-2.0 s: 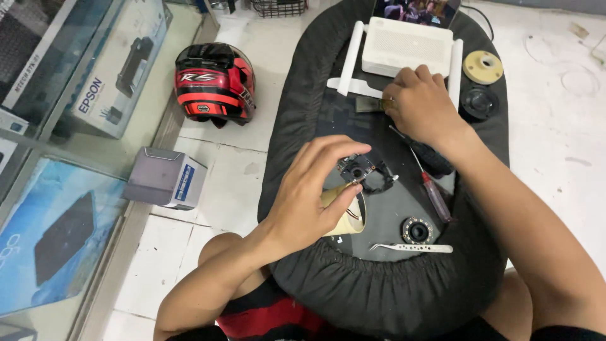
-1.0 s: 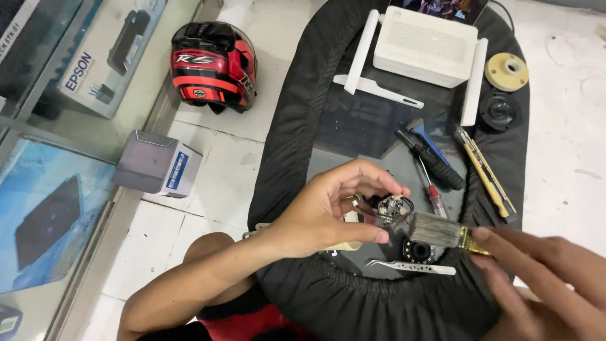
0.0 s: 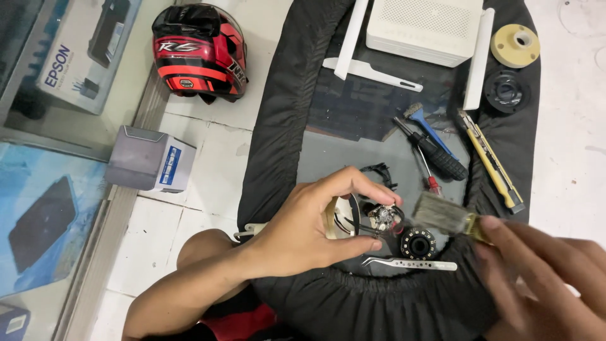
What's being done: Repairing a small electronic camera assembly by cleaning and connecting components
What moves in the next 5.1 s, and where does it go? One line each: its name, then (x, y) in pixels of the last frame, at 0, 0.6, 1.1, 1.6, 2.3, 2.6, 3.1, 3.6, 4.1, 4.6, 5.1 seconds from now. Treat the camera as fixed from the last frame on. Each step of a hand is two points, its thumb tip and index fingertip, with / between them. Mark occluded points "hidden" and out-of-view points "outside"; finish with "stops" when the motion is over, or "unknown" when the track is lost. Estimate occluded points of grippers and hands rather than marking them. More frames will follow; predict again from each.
camera circuit board with lens: (384, 218) (376, 222) (378, 225) (376, 224) (377, 223) (375, 229) (375, 232) (377, 235) (380, 230) stops
paintbrush with red-tipped handle: (469, 224) (463, 221) (463, 238) (453, 249) (448, 253) (430, 235) (437, 246) (438, 252) (461, 241) (468, 243) (460, 252)
left hand: (382, 247)/(385, 203) (375, 248)/(378, 206) (376, 250)/(382, 210) (374, 251)/(379, 211) (358, 243)/(384, 213) (365, 250)/(384, 216) (368, 257)/(383, 220) (364, 258)/(383, 220) (364, 250)/(376, 217) (364, 247)/(377, 216) (370, 247)/(377, 216)
right hand: (480, 234)/(488, 219) (477, 237)/(480, 219) (479, 255)/(484, 236) (467, 263)/(469, 252) (462, 272)/(463, 249) (446, 252)/(437, 226) (454, 265)/(444, 238) (454, 273)/(446, 246) (473, 261)/(478, 235) (482, 258)/(491, 237) (473, 274)/(478, 249)

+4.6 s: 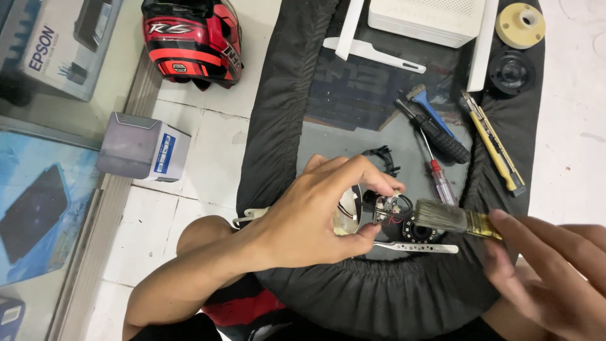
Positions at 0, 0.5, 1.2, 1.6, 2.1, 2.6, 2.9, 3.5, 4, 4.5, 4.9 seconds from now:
paintbrush with red-tipped handle: (473, 224) (465, 232) (457, 243) (454, 233) (442, 230) (443, 223) (439, 229) (431, 233) (438, 223) (438, 229) (458, 227)
left hand: (369, 228)/(384, 195) (376, 228)/(383, 195) (390, 232)/(377, 190) (387, 234)/(374, 192) (388, 235)/(374, 194) (379, 224)/(382, 202) (376, 219)/(382, 200) (384, 221)/(381, 201) (378, 220)/(377, 194) (376, 232)/(386, 201) (380, 240)/(387, 205)
right hand: (487, 238)/(497, 216) (478, 254)/(485, 228) (475, 250)/(481, 240) (470, 246)/(480, 230) (453, 251)/(454, 227) (456, 243)/(457, 219) (452, 261)/(452, 229) (452, 247)/(449, 230) (462, 248)/(455, 222) (453, 249)/(454, 223) (464, 242)/(479, 222)

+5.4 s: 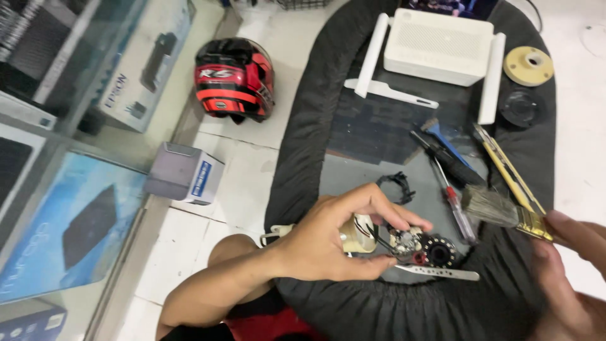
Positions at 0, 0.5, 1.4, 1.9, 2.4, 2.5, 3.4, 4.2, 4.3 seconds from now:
camera circuit board with lens: (405, 242) (411, 248) (403, 229) (394, 224) (393, 225) (391, 224) (391, 230) (391, 234) (391, 235)
paintbrush with red-tipped handle: (526, 222) (517, 231) (475, 245) (458, 259) (454, 245) (478, 245) (465, 253) (467, 234) (477, 239)
left hand: (401, 263)/(398, 229) (402, 270)/(402, 231) (408, 254)/(416, 221) (394, 235)/(409, 211) (389, 235)/(397, 207) (392, 234)/(395, 210) (388, 236)/(392, 219) (387, 240)/(392, 225) (388, 241)/(392, 227)
right hand: (537, 262)/(551, 218) (524, 261)/(537, 224) (483, 260)/(500, 236) (467, 286)/(481, 253) (463, 260)/(479, 244) (486, 257)/(505, 243) (477, 274)/(492, 252) (489, 262)/(491, 243) (494, 263)/(513, 256)

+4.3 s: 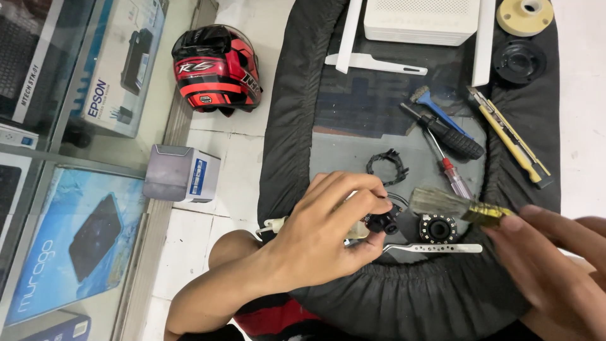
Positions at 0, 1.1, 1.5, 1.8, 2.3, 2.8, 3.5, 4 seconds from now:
camera circuit board with lens: (381, 220) (391, 229) (389, 232) (390, 233) (390, 238) (390, 229) (384, 225) (386, 222)
paintbrush with red-tipped handle: (475, 212) (429, 258) (419, 263) (423, 251) (420, 254) (423, 248) (420, 255) (423, 249)
left hand: (379, 226)/(380, 211) (386, 229)/(392, 219) (385, 232)/(393, 220) (386, 234)/(394, 222) (387, 239)/(394, 225) (387, 233)/(392, 223) (393, 224)/(387, 233) (401, 238)/(397, 232)
right hand: (496, 235)/(514, 228) (435, 287)/(398, 252) (447, 278)/(398, 263) (436, 273)/(396, 251) (431, 266)/(427, 234) (426, 267)/(397, 246) (437, 267)/(400, 267) (431, 274)/(406, 250)

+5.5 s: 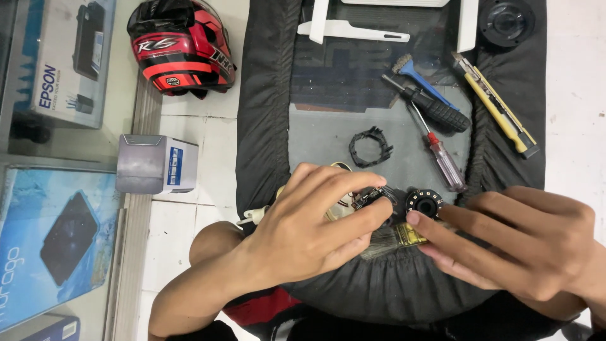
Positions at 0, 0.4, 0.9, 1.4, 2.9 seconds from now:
camera circuit board with lens: (371, 200) (374, 202) (375, 204) (380, 218) (372, 192)
paintbrush with red-tipped handle: (407, 235) (392, 245) (398, 241) (431, 284) (444, 248)
left hand: (367, 215)/(382, 210) (379, 218)/(385, 213) (383, 221)/(389, 212) (388, 221)/(398, 222) (377, 207)/(393, 199)
right hand: (421, 245)/(413, 219) (409, 255)/(389, 231) (411, 249)/(394, 229) (413, 265)/(429, 236) (438, 212)/(439, 205)

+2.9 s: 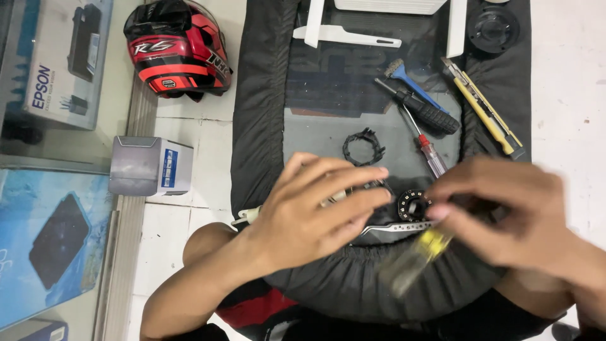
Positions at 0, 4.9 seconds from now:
camera circuit board with lens: (365, 190) (367, 241)
paintbrush with red-tipped handle: (434, 243) (441, 181)
left hand: (369, 205)/(385, 196) (369, 241)/(379, 231)

